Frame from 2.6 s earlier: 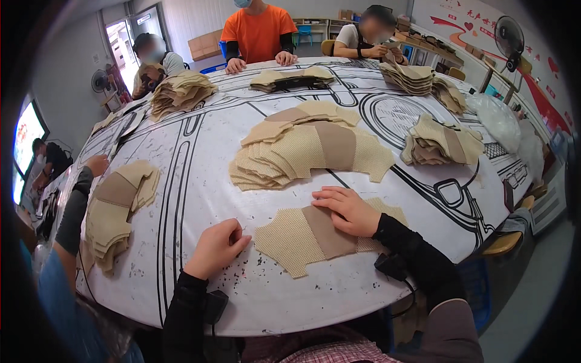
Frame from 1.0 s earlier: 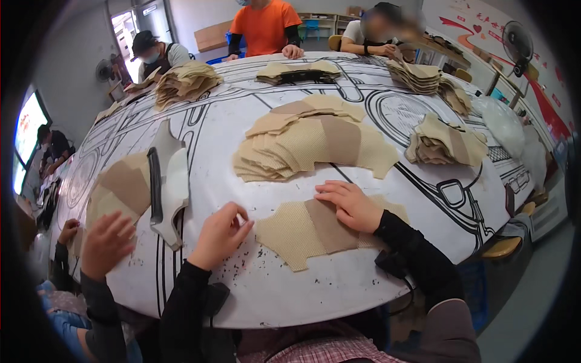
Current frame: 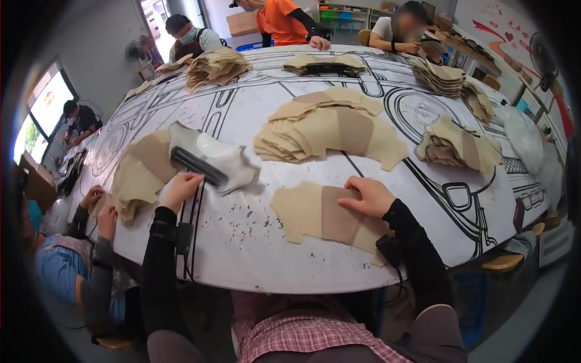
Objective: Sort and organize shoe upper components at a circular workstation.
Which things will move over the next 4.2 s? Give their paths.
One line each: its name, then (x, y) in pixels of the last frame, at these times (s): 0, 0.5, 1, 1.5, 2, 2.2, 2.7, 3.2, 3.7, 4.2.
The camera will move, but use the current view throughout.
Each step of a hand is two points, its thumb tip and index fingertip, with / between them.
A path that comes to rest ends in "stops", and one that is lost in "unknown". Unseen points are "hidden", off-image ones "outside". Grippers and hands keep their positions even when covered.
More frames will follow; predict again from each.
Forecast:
beige mesh shoe lining with brown center panel: (338, 216) (342, 242) (308, 290) (292, 228) (305, 263) (298, 259) (301, 264) (304, 264) (301, 260) (300, 259)
gray-white shoe upper with black foam strip: (212, 161) (229, 162) (293, 219) (289, 257) (304, 227) stops
left hand: (201, 180)/(200, 182) (215, 182)/(221, 174) (287, 237)/(297, 235) (264, 202)/(256, 201) (277, 249)/(284, 231) (268, 246)/(278, 230) (272, 245)/(285, 229) (272, 254)/(283, 244) (270, 247)/(279, 239) (267, 246)/(279, 237)
right hand: (341, 205)/(349, 193) (363, 239)/(364, 228) (332, 289)/(319, 282) (305, 204)/(320, 197) (326, 247)/(333, 233) (324, 249)/(325, 231) (328, 242)/(318, 234) (333, 246)/(322, 239) (327, 244)/(320, 239) (325, 244)/(319, 238)

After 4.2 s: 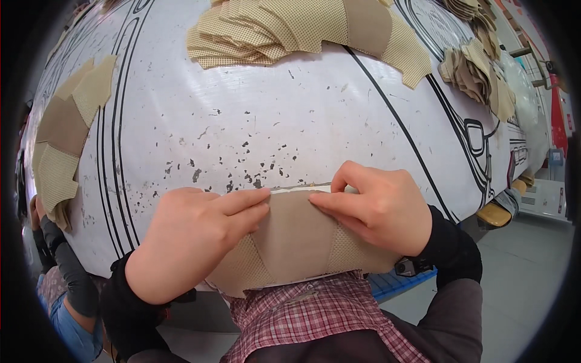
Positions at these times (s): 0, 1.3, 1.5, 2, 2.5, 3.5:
beige mesh shoe lining with brown center panel: (296, 236) (294, 231) (295, 231) (298, 247) (308, 266) (301, 279)
gray-white shoe upper with black foam strip: (292, 189) (297, 276) (298, 277) (303, 205) (290, 221) (215, 242)
left hand: (241, 230)/(256, 209) (249, 220)/(254, 204) (248, 221)/(253, 204) (243, 238)/(280, 194) (243, 248)/(291, 209) (202, 252)/(159, 215)
right hand: (334, 210)/(322, 200) (333, 201)/(348, 183) (328, 197)/(346, 180) (334, 233)/(351, 209) (288, 256)/(297, 213) (257, 258)/(284, 227)

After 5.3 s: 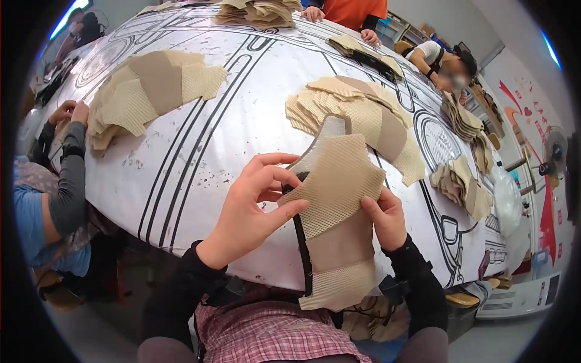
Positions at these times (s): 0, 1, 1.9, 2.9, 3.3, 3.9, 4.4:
beige mesh shoe lining with brown center panel: (338, 227) (328, 238) (325, 231) (325, 238) (328, 239) (329, 238) (323, 232)
gray-white shoe upper with black foam strip: (313, 159) (329, 159) (330, 133) (339, 146) (344, 154) (348, 153) (338, 145)
left hand: (302, 206)/(295, 186) (304, 205)/(297, 197) (288, 181)/(283, 176) (301, 197)/(291, 187) (294, 181)/(311, 186) (314, 201)/(302, 193) (304, 178)/(291, 174)
right hand: (360, 202)/(354, 184) (345, 189)/(356, 154) (348, 169)/(354, 156) (347, 182)/(356, 167) (359, 175)/(364, 165) (367, 173)/(372, 161) (357, 163)/(365, 158)

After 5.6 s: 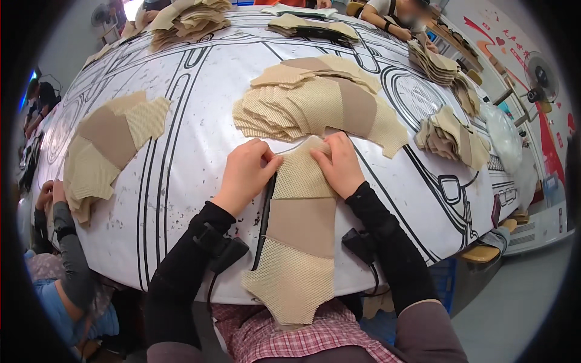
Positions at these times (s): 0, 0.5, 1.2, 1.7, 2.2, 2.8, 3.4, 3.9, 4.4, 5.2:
beige mesh shoe lining with brown center panel: (300, 227) (300, 228) (297, 232) (302, 224) (300, 232) (294, 222) (293, 189) (294, 192) (306, 180) (285, 169)
gray-white shoe upper with black foam strip: (267, 218) (266, 221) (257, 249) (257, 253) (254, 255) (261, 213) (252, 187) (247, 168) (265, 156) (238, 138)
left hand: (280, 160)/(268, 161) (279, 159)/(269, 163) (284, 193)/(293, 167) (291, 196)/(292, 167) (302, 215)/(309, 182) (271, 177)/(262, 138) (260, 157)/(266, 148) (284, 177)/(274, 163) (292, 191)/(282, 168) (291, 184)/(236, 126)
right hand: (313, 154)/(324, 144) (291, 207)/(293, 170) (292, 202)/(292, 166) (342, 166)/(335, 153) (313, 207)/(316, 171) (311, 203)/(317, 163) (315, 169)/(309, 157) (300, 185)/(303, 164) (330, 159)/(323, 149) (304, 178)/(298, 171)

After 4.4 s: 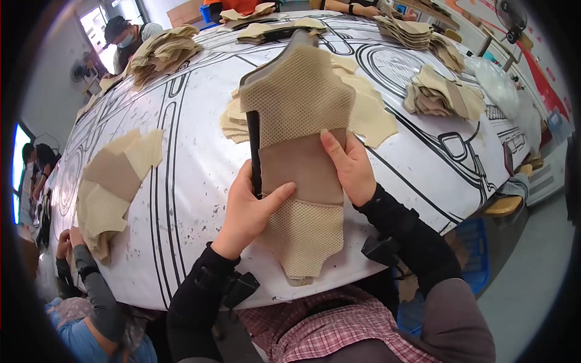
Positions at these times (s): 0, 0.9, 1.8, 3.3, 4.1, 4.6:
beige mesh shoe lining with brown center panel: (300, 168) (277, 162) (260, 176) (332, 112) (315, 131) (336, 184)
gray-white shoe upper with black foam strip: (255, 154) (226, 143) (207, 149) (309, 77) (296, 93) (321, 139)
left hand: (288, 181)/(275, 163) (286, 175)/(222, 133) (240, 156)/(194, 124) (199, 140)/(247, 138) (243, 160)/(236, 133) (264, 177)/(263, 168)
right hand: (316, 141)/(310, 135) (296, 165)/(292, 162) (283, 198)/(280, 187) (344, 127)/(333, 113) (321, 156)/(311, 163) (374, 310)/(329, 311)

